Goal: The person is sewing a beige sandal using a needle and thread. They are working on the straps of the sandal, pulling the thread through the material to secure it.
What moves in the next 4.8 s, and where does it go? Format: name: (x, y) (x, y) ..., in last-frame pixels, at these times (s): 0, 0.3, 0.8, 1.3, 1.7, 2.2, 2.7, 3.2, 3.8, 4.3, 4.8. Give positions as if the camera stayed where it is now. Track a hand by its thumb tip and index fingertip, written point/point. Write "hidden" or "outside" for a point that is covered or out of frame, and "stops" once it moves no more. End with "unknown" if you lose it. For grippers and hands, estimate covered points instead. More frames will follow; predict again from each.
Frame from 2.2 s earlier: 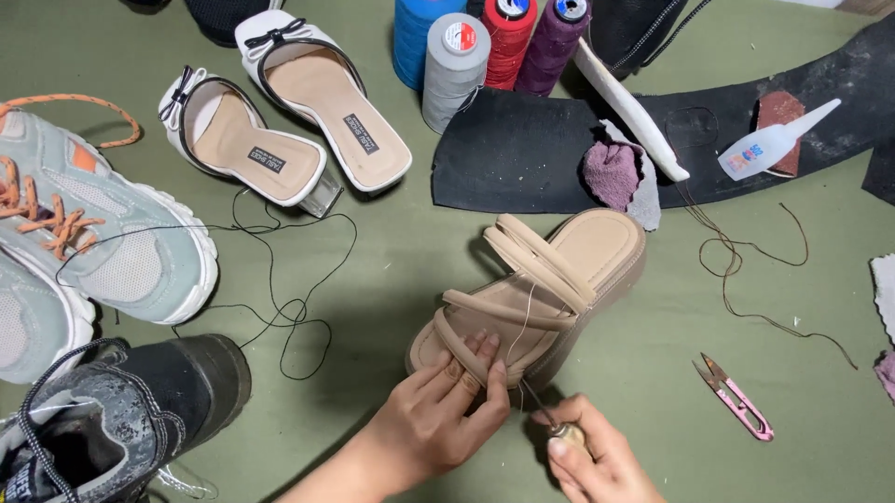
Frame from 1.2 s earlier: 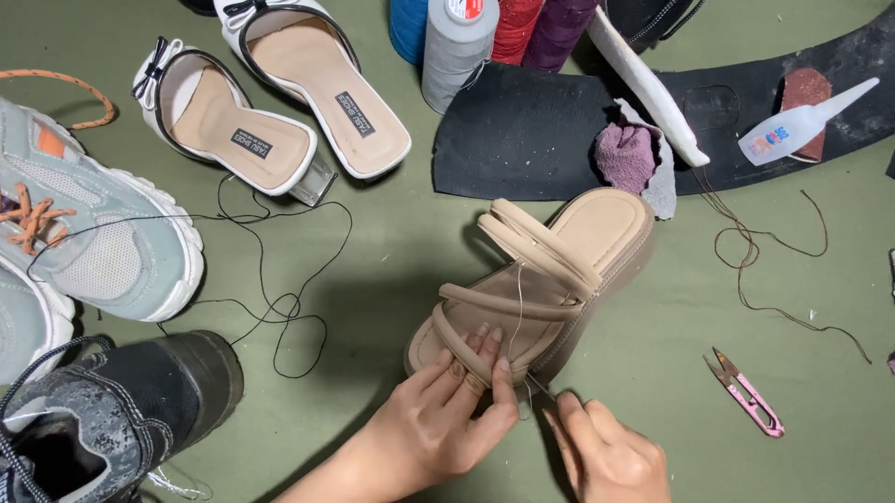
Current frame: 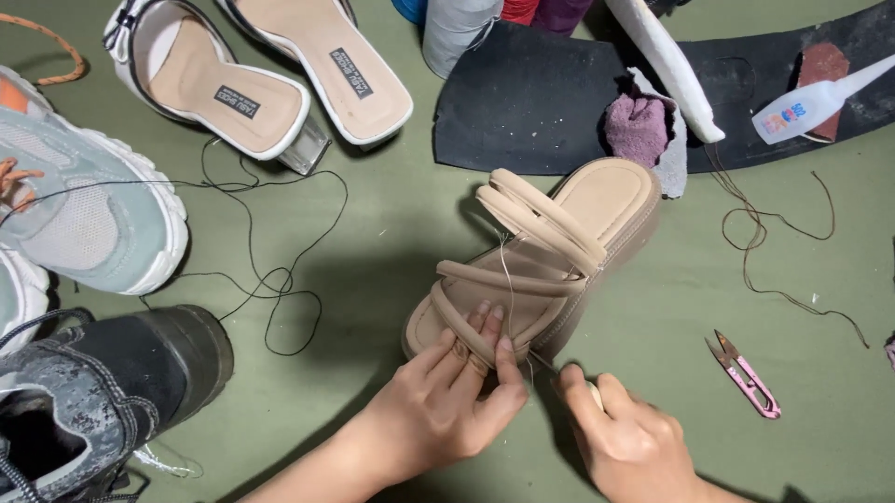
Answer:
beige strappy sandal: (531, 265) (533, 267) (529, 263) (525, 261) (524, 259) (522, 253) (524, 252) (528, 246) (534, 249) (542, 253) (541, 256)
wooden-handled stitching awl: (582, 388) (568, 397) (558, 394) (562, 394) (552, 372) (555, 387) (558, 391) (556, 375) (553, 365) (544, 357) (537, 354)
white sewing thread: (510, 298) (510, 298) (510, 298) (510, 298) (510, 298) (510, 298) (483, 288) (482, 292) (482, 295) (484, 308) (486, 317)
left hand: (507, 362)/(499, 357) (521, 369)/(502, 359) (513, 364)/(495, 350) (509, 363)/(492, 350) (505, 358)/(492, 353) (488, 353)/(492, 342) (489, 342)/(490, 334) (488, 336)/(488, 322) (489, 326)/(487, 327) (495, 339)/(492, 334) (497, 345)/(490, 339)
right hand: (605, 416)/(572, 373) (562, 407)/(555, 417) (551, 404)/(546, 407) (542, 402)/(544, 392) (559, 367)/(558, 365) (549, 395)/(541, 405) (567, 378)/(554, 398) (563, 366)/(547, 396) (530, 368)/(547, 404) (526, 373)/(559, 371) (550, 349)/(565, 386)

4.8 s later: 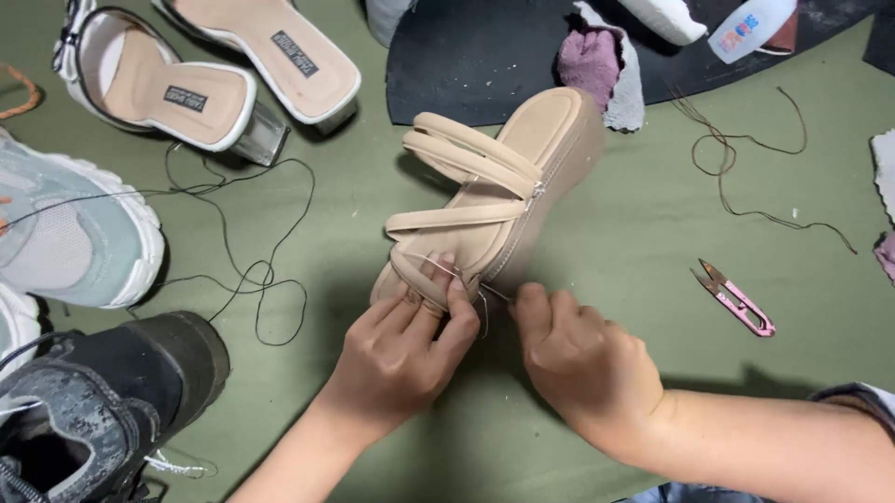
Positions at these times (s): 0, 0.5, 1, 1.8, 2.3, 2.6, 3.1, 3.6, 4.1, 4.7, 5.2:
beige strappy sandal: (494, 203) (502, 205) (509, 232) (521, 239) (501, 234) (501, 237) (500, 242) (500, 239) (499, 233) (496, 229) (501, 246)
wooden-handled stitching awl: (512, 303) (514, 307) (544, 344) (544, 357) (550, 397) (550, 397) (550, 397) (550, 397) (550, 397) (550, 397) (540, 360)
white sewing thread: (456, 275) (465, 279) (479, 295) (479, 295) (459, 285) (460, 290) (468, 289) (472, 279) (470, 273) (463, 272) (490, 315)
left hand: (464, 298)/(457, 293) (468, 302)/(465, 295) (464, 353)/(481, 306) (484, 316)/(454, 348) (480, 342)/(467, 322) (463, 334)/(463, 321) (463, 335)/(467, 319) (459, 330)/(468, 323) (469, 336)/(477, 323) (466, 335)/(475, 324) (474, 328)/(474, 328)
right hand: (527, 298)/(547, 331) (505, 308)/(543, 334) (528, 361)/(530, 318) (546, 314)/(529, 299) (490, 288)/(489, 290) (480, 298)/(485, 291) (487, 291)/(497, 302) (495, 283)/(504, 298) (488, 279)/(502, 281) (478, 274)/(492, 280) (526, 354)/(539, 331)

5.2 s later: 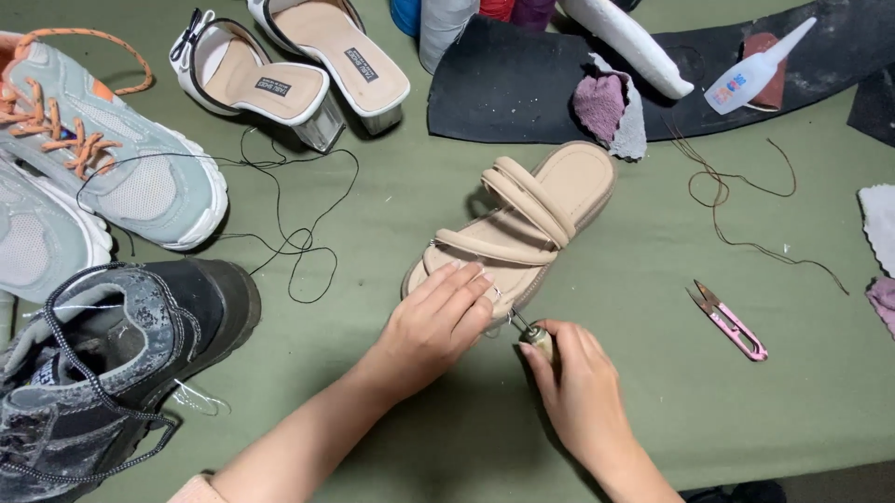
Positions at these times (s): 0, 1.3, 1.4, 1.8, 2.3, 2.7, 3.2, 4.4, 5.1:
beige strappy sandal: (512, 235) (558, 239) (556, 237) (553, 241) (564, 250) (575, 256) (586, 265) (593, 279) (599, 290)
wooden-handled stitching awl: (537, 340) (566, 369) (567, 372) (562, 378) (559, 377) (567, 379) (582, 406) (588, 417) (590, 433)
white sewing thread: (496, 295) (530, 307) (530, 308) (524, 307) (530, 314) (536, 317) (545, 329) (547, 337) (552, 346)
left hand: (482, 303)/(482, 306) (495, 293)/(506, 272) (492, 290)/(504, 270) (476, 285)/(504, 272) (476, 285)/(512, 276) (488, 286)/(522, 282) (499, 293)/(530, 291) (528, 286)/(531, 289) (531, 280)/(542, 272)
right hand: (526, 351)/(540, 332) (540, 336)/(523, 354) (538, 330)/(522, 350) (533, 347)/(531, 344) (538, 347)/(522, 363) (543, 354)/(529, 369) (557, 365)/(541, 382) (547, 386)/(561, 387) (559, 393)/(547, 415)

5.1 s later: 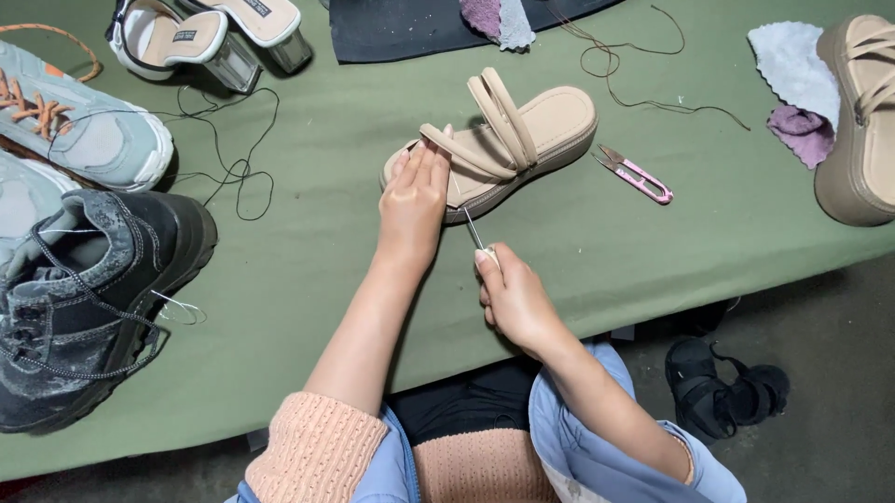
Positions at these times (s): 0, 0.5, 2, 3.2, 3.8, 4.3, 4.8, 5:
beige strappy sandal: (496, 152) (499, 156) (481, 130) stops
wooden-handled stitching awl: (485, 254) (488, 255) (512, 230) (509, 222) stops
left hand: (436, 156)/(443, 146) (434, 158)/(442, 147) (404, 199)/(442, 149) stops
right hand: (483, 254)/(478, 277) (490, 254)/(479, 274) (504, 230)/(502, 221) stops

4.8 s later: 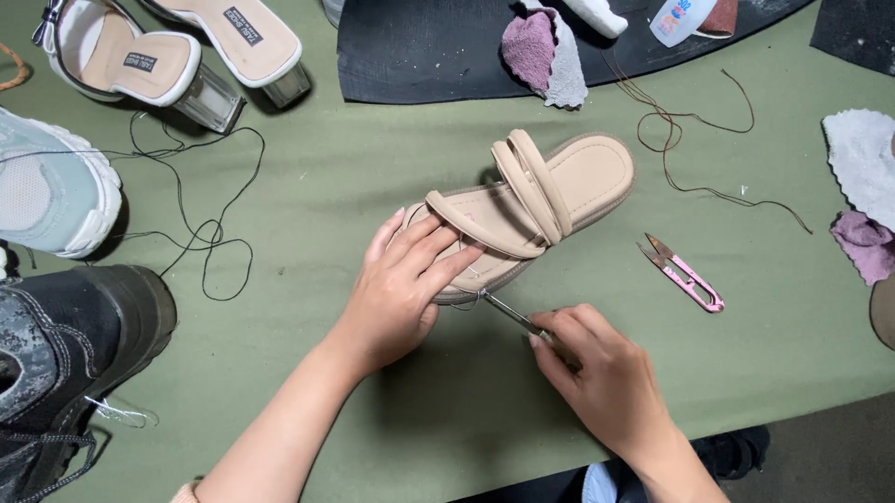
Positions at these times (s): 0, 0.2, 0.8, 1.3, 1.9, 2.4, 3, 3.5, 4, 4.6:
beige strappy sandal: (515, 218) (516, 218) (513, 220) (512, 220) (501, 208) (482, 200) (494, 197) stops
wooden-handled stitching awl: (544, 337) (543, 334) (580, 372) (583, 370) (631, 296) (570, 285) (557, 278) (546, 280) stops
left hand: (413, 294)/(473, 249) (414, 294)/(475, 249) (430, 311)/(468, 253) (461, 302)/(450, 255) (448, 291)/(431, 202) (439, 292)/(411, 198) (451, 281)/(424, 205) stops
right hand: (542, 338)/(533, 328) (541, 340)/(534, 329) (590, 345)/(581, 340) (562, 422)/(565, 320) (630, 321)/(633, 308) (569, 270)/(580, 286) (597, 242)/(582, 281) (571, 250)/(566, 283) (565, 258)/(564, 286) (563, 264)/(563, 292)

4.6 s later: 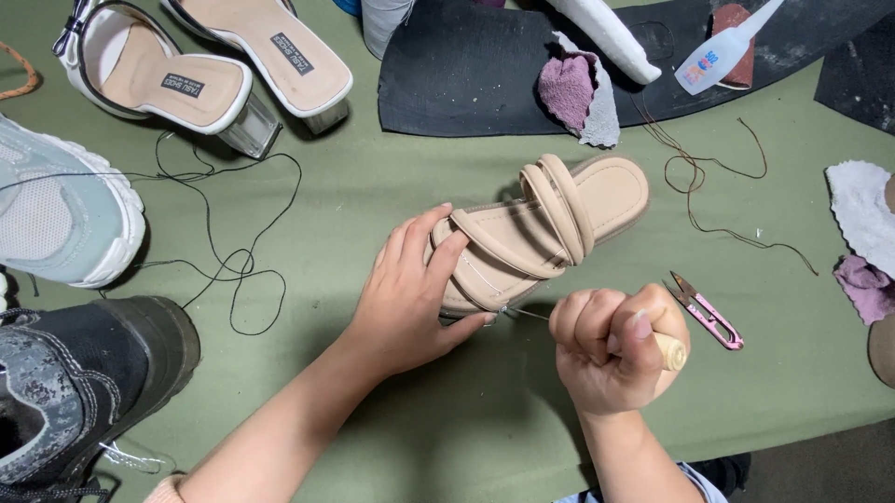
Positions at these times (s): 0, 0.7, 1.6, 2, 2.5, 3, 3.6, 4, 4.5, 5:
wooden-handled stitching awl: (608, 335) (606, 333) (579, 283) (609, 310) (602, 311) (563, 278) (583, 280) (648, 341) (621, 321) (609, 320)
right hand: (633, 317)/(623, 341) (635, 315)/(621, 339) (564, 251)/(585, 293) (625, 275)/(627, 309) (610, 278)/(617, 312) (539, 232)/(564, 279) (560, 236)/(584, 284) (693, 315)/(672, 341) (644, 286)/(639, 317) (630, 285)/(628, 321)

